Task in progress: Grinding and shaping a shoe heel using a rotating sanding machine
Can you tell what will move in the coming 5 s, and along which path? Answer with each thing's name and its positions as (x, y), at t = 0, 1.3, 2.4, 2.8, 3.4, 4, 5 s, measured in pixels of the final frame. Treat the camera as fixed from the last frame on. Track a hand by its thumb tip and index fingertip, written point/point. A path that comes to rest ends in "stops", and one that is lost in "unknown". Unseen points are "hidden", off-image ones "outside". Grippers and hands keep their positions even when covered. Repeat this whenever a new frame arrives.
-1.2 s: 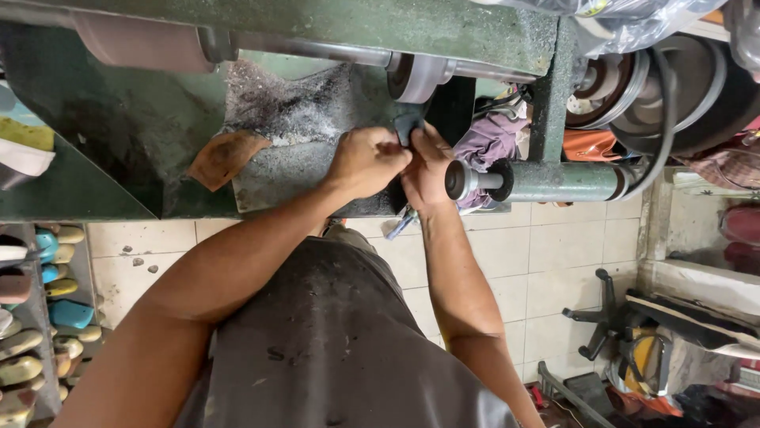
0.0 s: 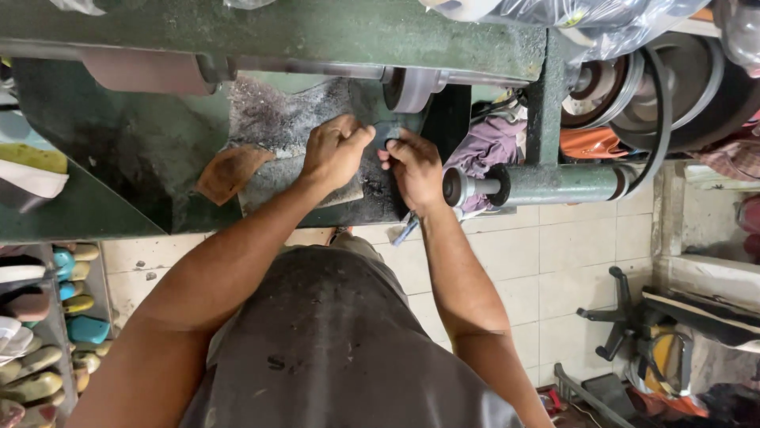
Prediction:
small dark rubber heel piece: (387, 134) (395, 126) (391, 122) (388, 114) (381, 109) (384, 113) (400, 116)
left hand: (369, 126)/(368, 129) (381, 118)/(378, 125) (379, 126)/(375, 125) (376, 100)/(379, 104) (373, 107)/(377, 116) (380, 104)/(376, 107) (406, 152)/(409, 106)
right hand: (387, 138)/(387, 136) (398, 140)/(393, 136) (385, 135)/(385, 132) (394, 122)/(392, 122) (375, 137)/(380, 124) (391, 119)/(388, 119) (410, 116)/(402, 123)

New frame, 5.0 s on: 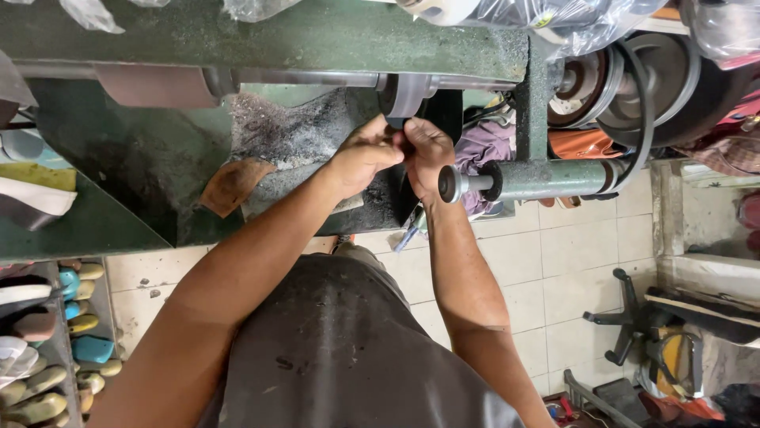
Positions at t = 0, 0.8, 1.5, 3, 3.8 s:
small dark rubber heel piece: (395, 124) (379, 122) (402, 175) (557, 233) (493, 242)
left hand: (404, 157)/(404, 114) (370, 109)/(370, 117) (391, 176)/(389, 174) (551, 226)/(549, 216) (501, 268)/(485, 243)
right hand: (406, 123)/(398, 130) (380, 149)/(374, 119) (407, 189)/(403, 171) (572, 233)/(568, 230) (654, 156)/(640, 165)

